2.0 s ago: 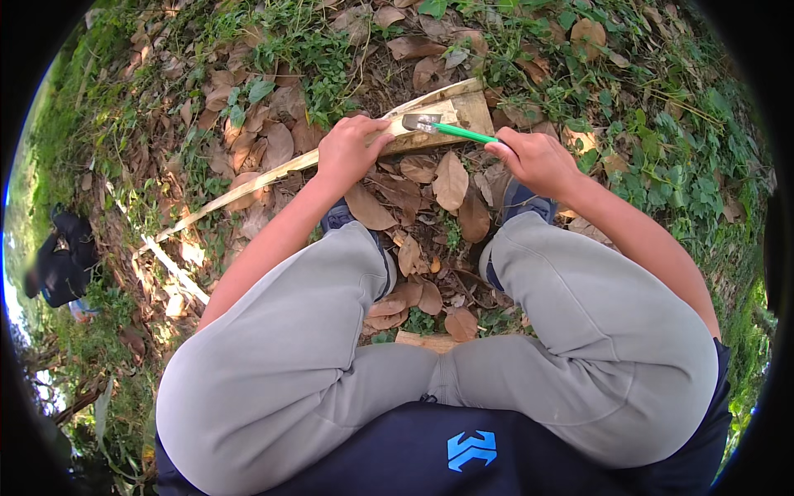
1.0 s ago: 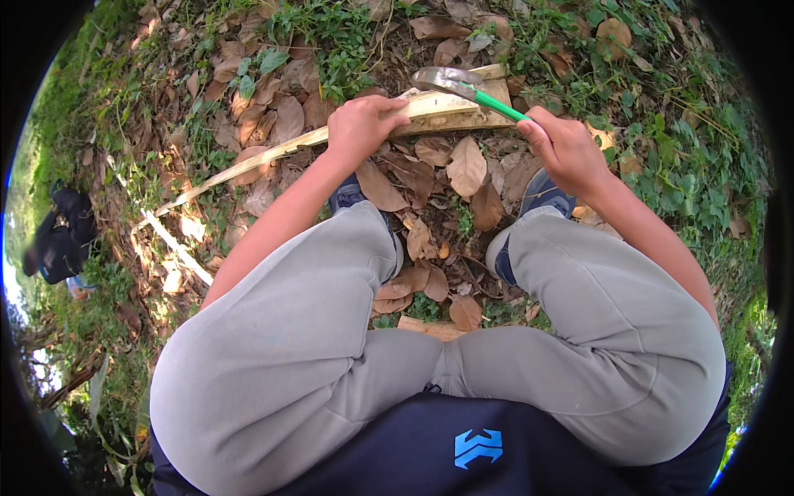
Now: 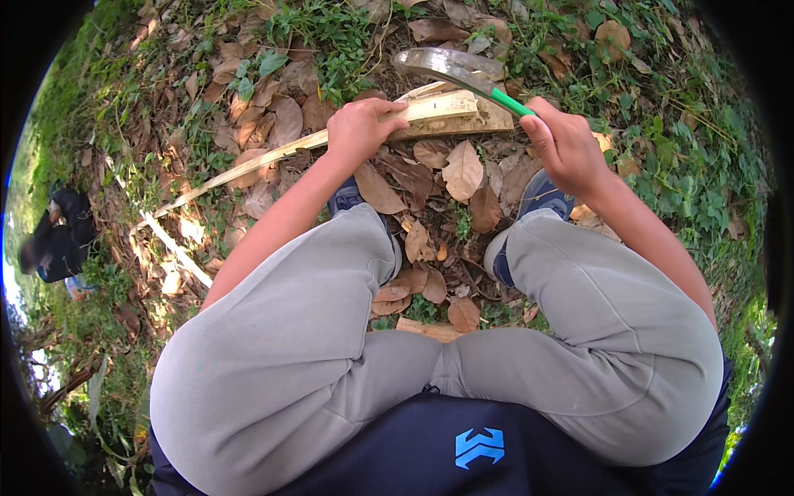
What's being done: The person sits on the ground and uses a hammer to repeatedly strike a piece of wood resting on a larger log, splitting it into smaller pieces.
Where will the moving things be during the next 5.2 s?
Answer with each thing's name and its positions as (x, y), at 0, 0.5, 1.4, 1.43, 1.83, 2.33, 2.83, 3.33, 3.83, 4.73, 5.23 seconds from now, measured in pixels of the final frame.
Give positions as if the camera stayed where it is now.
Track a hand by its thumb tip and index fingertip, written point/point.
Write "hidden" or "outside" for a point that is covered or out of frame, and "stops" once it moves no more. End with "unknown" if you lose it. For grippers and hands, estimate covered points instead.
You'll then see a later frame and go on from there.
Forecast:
claw hammer with green handle: (496, 95) (496, 92) (503, 90) (494, 99) (501, 106) (492, 124) (481, 118) (482, 120) (480, 126) (483, 115) (488, 103)
right hand: (517, 120)/(528, 128) (521, 116)/(530, 127) (527, 123)/(531, 141) (524, 126)/(530, 143) (529, 130)/(534, 143) (518, 145)/(525, 154) (518, 138)/(529, 154) (516, 141)/(531, 157) (516, 145)/(527, 159) (519, 137)/(530, 152) (522, 130)/(533, 150)

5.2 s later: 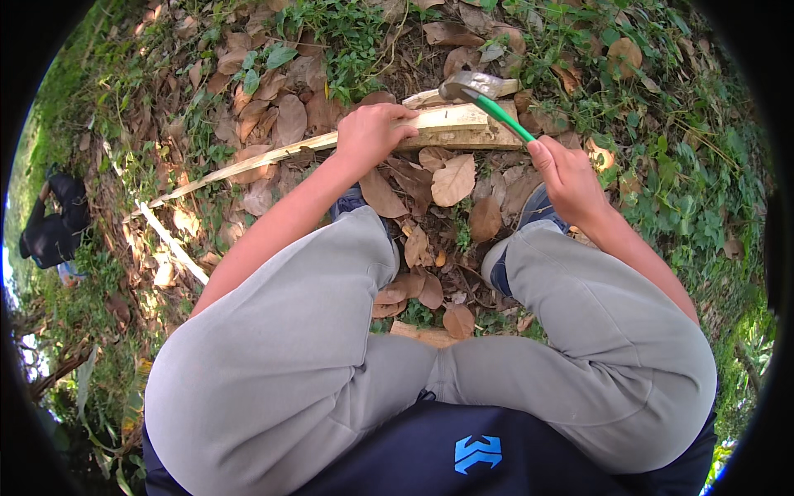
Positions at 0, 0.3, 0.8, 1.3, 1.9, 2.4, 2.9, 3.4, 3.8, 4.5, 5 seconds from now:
claw hammer with green handle: (500, 114) (491, 125) (494, 124) (491, 140) (507, 108) (491, 124) (497, 119) (558, 56) (518, 61) (512, 107) (492, 123)
left hand: (417, 133)/(412, 116) (418, 133)/(415, 115) (416, 133)/(413, 115) (417, 131)/(413, 114) (416, 131)/(413, 115) (417, 131)/(413, 115) (418, 131)/(414, 114) (416, 132)/(412, 115) (413, 132)/(411, 115) (409, 136)/(403, 116) (392, 136)/(390, 119)
right hand: (532, 145)/(541, 164) (528, 145)/(537, 165) (533, 141)/(543, 163) (526, 155)/(541, 171) (542, 133)/(551, 159) (530, 141)/(541, 165) (533, 133)/(545, 159) (575, 93)/(559, 126) (555, 93)/(561, 129) (541, 141)/(552, 145) (521, 157)/(534, 156)

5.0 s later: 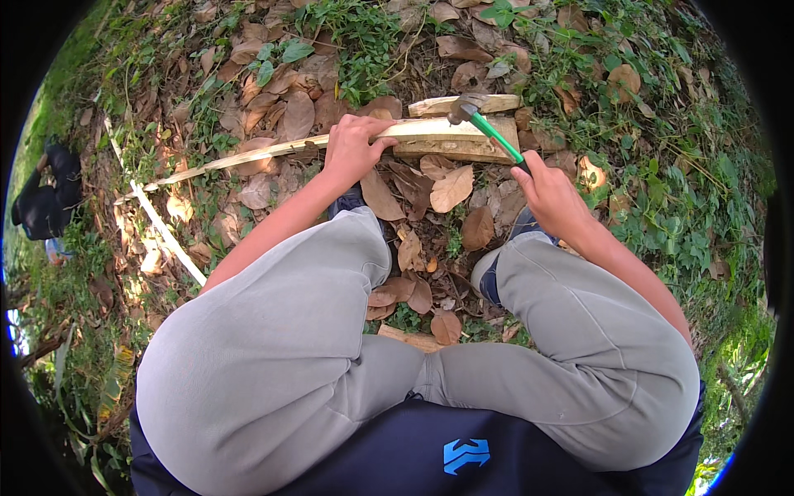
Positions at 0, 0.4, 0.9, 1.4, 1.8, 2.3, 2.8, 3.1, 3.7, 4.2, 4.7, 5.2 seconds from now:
claw hammer with green handle: (493, 134) (503, 108) (542, 101) (500, 126) (508, 101) (496, 132) (495, 131) (531, 97) (494, 130) (532, 97) (497, 145) (518, 102)
right hand: (518, 168)/(530, 168) (528, 145)/(538, 149) (538, 149)/(544, 151) (528, 161)/(537, 168) (536, 143)/(544, 147) (525, 166)/(535, 169) (523, 165)/(536, 169) (538, 147)/(545, 148) (522, 164)/(537, 166) (535, 149)/(542, 155) (521, 175)/(534, 179) (537, 149)/(546, 154)

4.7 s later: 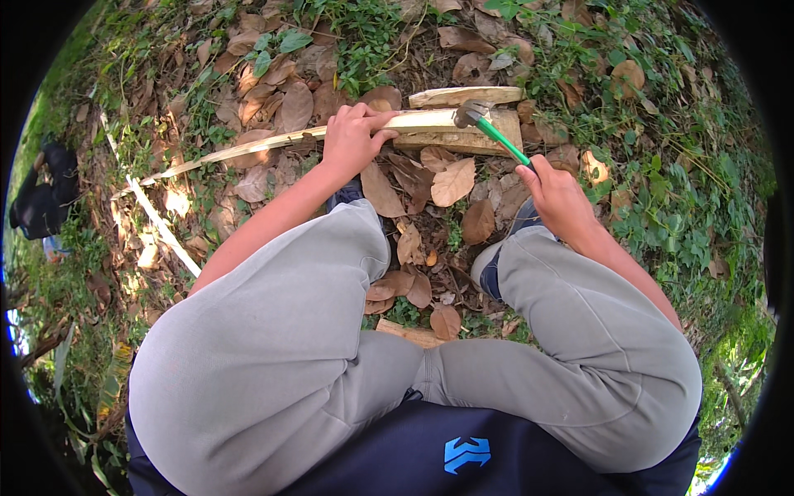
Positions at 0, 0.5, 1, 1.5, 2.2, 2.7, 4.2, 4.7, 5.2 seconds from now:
claw hammer with green handle: (499, 138) (521, 94) (494, 143) (520, 118) (495, 148) (520, 108) (503, 181) (561, 73) (504, 142)
right hand: (522, 168)/(536, 173) (540, 142)/(549, 148) (520, 182)/(527, 176) (548, 163)/(551, 151) (531, 189)/(536, 183) (545, 163)/(549, 165) (531, 201)/(543, 198) (567, 132)/(576, 135) (532, 182)/(548, 183)

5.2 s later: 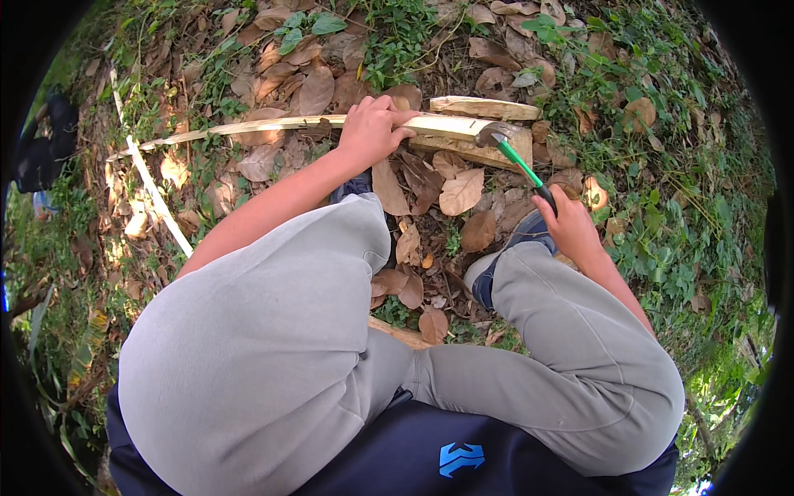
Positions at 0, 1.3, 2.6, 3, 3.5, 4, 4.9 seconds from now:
claw hammer with green handle: (515, 157) (575, 114) (517, 153) (530, 140) (501, 172) (552, 126) (579, 127)
right hand: (537, 200)/(551, 203) (571, 175)/(580, 182) (532, 198)/(541, 201) (552, 182)/(564, 187) (527, 208)/(538, 208) (557, 183)/(563, 184) (568, 180)/(573, 186)

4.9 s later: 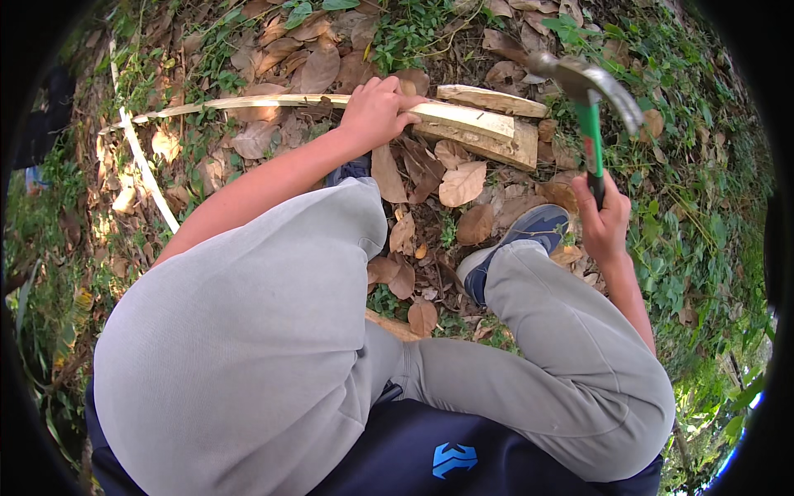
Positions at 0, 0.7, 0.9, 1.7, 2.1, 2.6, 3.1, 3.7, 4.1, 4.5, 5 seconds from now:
claw hammer with green handle: (591, 131) (540, 143) (582, 102) (532, 149) (527, 148) (549, 137) (531, 152) (661, 99) (524, 158) (576, 75) (495, 188)
right hand: (574, 183)/(579, 190) (554, 192)/(563, 198) (581, 163)/(587, 176) (551, 196)/(561, 201) (549, 189)/(556, 192) (565, 188)/(574, 194) (554, 195)/(559, 191) (612, 144)/(614, 158) (536, 201)/(545, 204) (593, 145)/(601, 161) (516, 219)/(529, 221)

